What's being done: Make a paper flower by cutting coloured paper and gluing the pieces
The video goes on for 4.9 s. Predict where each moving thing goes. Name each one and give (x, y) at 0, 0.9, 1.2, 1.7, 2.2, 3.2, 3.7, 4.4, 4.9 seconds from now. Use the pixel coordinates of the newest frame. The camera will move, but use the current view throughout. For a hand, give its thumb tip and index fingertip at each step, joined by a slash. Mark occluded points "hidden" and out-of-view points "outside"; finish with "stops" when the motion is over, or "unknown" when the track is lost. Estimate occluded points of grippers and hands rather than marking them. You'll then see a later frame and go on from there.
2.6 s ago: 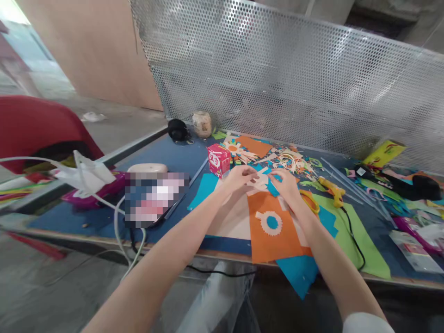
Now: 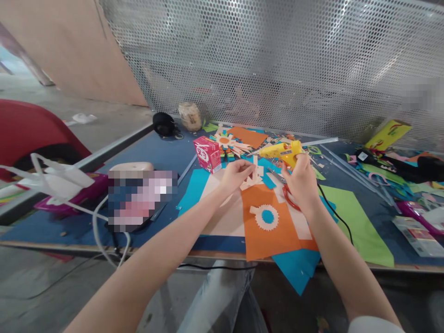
yellow hot glue gun: (284, 151) (285, 150) (285, 150) (327, 157) (331, 178) stops
cream paper ring with serrated edge: (267, 217) (267, 217) (267, 217) (267, 217) (267, 217) (266, 208) (260, 174) (263, 175) (264, 180)
narrow cream paper strip: (255, 165) (254, 164) (254, 164) (260, 168) (264, 177) (289, 163) (283, 170) (282, 161) (283, 160)
left hand: (256, 166)/(255, 171) (254, 165)/(254, 170) (256, 165)/(255, 168) (260, 171)/(258, 173) (265, 175)/(263, 180) (260, 211)/(257, 200) (258, 172)/(255, 171) (260, 169)/(256, 170) (262, 174)/(259, 175)
right hand: (285, 164)/(290, 161) (287, 165)/(290, 162) (288, 165)/(291, 162) (320, 164)/(334, 161) (275, 168)/(274, 167) (281, 163)/(288, 161) (281, 163)/(287, 159) (287, 163)/(281, 162) (285, 163)/(283, 162)

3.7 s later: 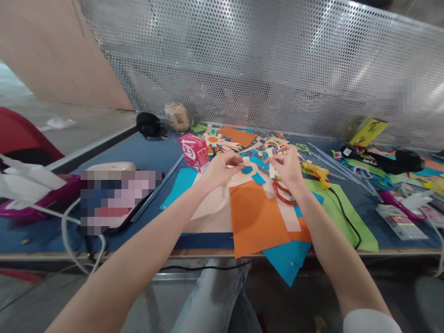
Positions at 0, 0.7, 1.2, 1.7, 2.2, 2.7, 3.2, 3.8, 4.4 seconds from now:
cream paper ring with serrated edge: (248, 169) (251, 170) (252, 175) (253, 176) (251, 172) (248, 165) (251, 158) (252, 160) (252, 168)
narrow cream paper strip: (271, 165) (269, 155) (271, 155) (269, 156) (272, 150) (273, 152) (269, 159) (264, 159) (264, 162)
right hand: (269, 158)/(274, 153) (274, 156)/(269, 156) (273, 158)/(270, 157) (276, 157)/(274, 157) (277, 153)/(276, 153) (279, 153)/(275, 154) (273, 164)/(263, 158) (272, 167)/(266, 158) (263, 162)/(260, 164)

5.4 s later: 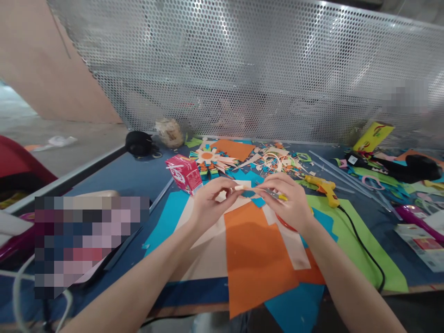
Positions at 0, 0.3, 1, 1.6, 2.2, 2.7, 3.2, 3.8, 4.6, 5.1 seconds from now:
narrow cream paper strip: (261, 190) (264, 188) (268, 185) (268, 187) (266, 202) (269, 205) (271, 205) (262, 197) (257, 170) (264, 203)
left hand: (238, 192)/(238, 189) (243, 194)/(239, 193) (244, 194)/(240, 194) (244, 194)/(241, 195) (237, 191)/(242, 193) (240, 193)/(243, 197) (239, 194)/(242, 197) (243, 195)/(245, 196) (243, 186)/(236, 185) (238, 192)/(243, 193)
right hand: (261, 191)/(257, 192) (261, 189)/(256, 193) (259, 191)/(257, 194) (263, 190)/(260, 198) (259, 193)/(256, 190) (261, 195)/(254, 193) (263, 198)/(252, 197) (258, 198)/(255, 199) (313, 183)/(330, 182) (311, 188)/(333, 188)

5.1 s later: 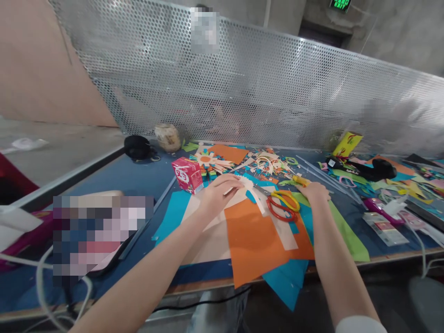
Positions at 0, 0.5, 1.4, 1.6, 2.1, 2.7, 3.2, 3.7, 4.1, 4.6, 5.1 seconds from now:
yellow hot glue gun: (301, 182) (311, 168) (265, 165) (264, 165) (265, 164) (275, 161) (301, 173) (304, 182) stops
cream paper ring with serrated edge: (245, 184) (244, 183) (232, 172) (232, 172) (232, 172) (235, 174) (239, 182) (235, 176) (242, 180) (244, 184) (245, 185)
narrow cream paper strip: (259, 196) (258, 197) (251, 189) (251, 189) (251, 188) (252, 189) (247, 161) (243, 166) (251, 172) (252, 176) (252, 177)
left hand: (237, 187)/(241, 188) (238, 188)/(243, 189) (226, 177)/(232, 178) (226, 176)/(232, 178) (225, 176)/(230, 178) (227, 177)/(231, 179) (236, 178)/(228, 176) (231, 178)/(230, 176) (233, 184)/(237, 184) (237, 186)/(241, 187) (236, 187)/(241, 187)
right hand: (297, 186)/(315, 186) (303, 174)/(319, 170) (270, 178)/(275, 167) (271, 177)/(273, 167) (272, 176)/(273, 167) (273, 173)/(283, 162) (298, 179)/(311, 178) (252, 193)/(245, 185) (255, 190)/(249, 176) stops

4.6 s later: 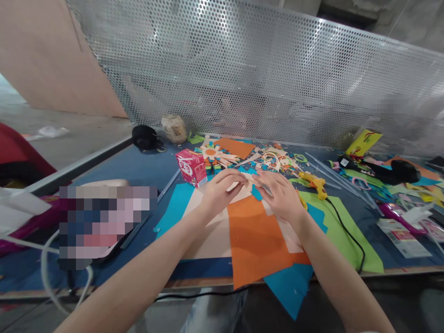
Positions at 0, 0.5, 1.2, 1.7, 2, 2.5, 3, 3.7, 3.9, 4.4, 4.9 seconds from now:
cream paper ring with serrated edge: (250, 180) (251, 181) (253, 188) (254, 183) (252, 183) (252, 187) (254, 191) (252, 185) (253, 185) (252, 184) (255, 189)
narrow cream paper strip: (258, 173) (259, 174) (260, 179) (264, 182) (260, 184) (259, 179) (258, 177) (259, 187) (259, 186) (256, 180) (253, 176)
left hand: (242, 183)/(246, 184) (241, 183)/(246, 183) (250, 183)/(247, 181) (243, 187)/(247, 188) (243, 187)/(247, 188) (250, 185)/(248, 184) (251, 184)/(247, 183) (243, 186)/(248, 183) (245, 188)/(249, 183) (248, 189)/(251, 189) (252, 186)/(247, 188)
right hand: (260, 187)/(254, 171) (258, 188)/(252, 171) (260, 182)/(259, 179) (258, 188)/(256, 179) (258, 191)/(250, 181) (257, 184)/(259, 184) (256, 184)/(259, 189) (258, 191)/(257, 177) (259, 191)/(256, 177) (259, 189)/(254, 177) (262, 180)/(266, 166)

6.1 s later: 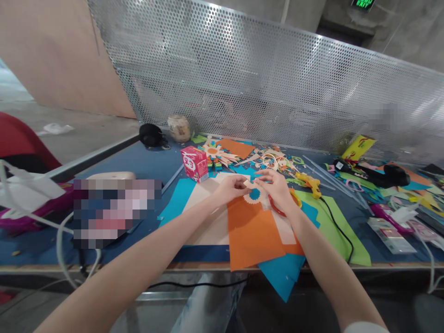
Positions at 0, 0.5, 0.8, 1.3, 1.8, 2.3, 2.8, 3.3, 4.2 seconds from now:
cream paper ring with serrated edge: (255, 194) (253, 191) (252, 190) (253, 190) (254, 188) (252, 186) (250, 182) (252, 186) (255, 188)
narrow cream paper strip: (256, 182) (255, 179) (253, 178) (253, 178) (253, 177) (251, 174) (249, 171) (253, 174) (254, 176)
left hand: (254, 190)/(249, 188) (252, 188)/(248, 187) (251, 186)/(248, 183) (252, 187)/(248, 182) (253, 186)/(245, 184) (253, 185)/(241, 184) (250, 177)/(242, 175) (252, 182)/(245, 177) (255, 184)/(245, 178)

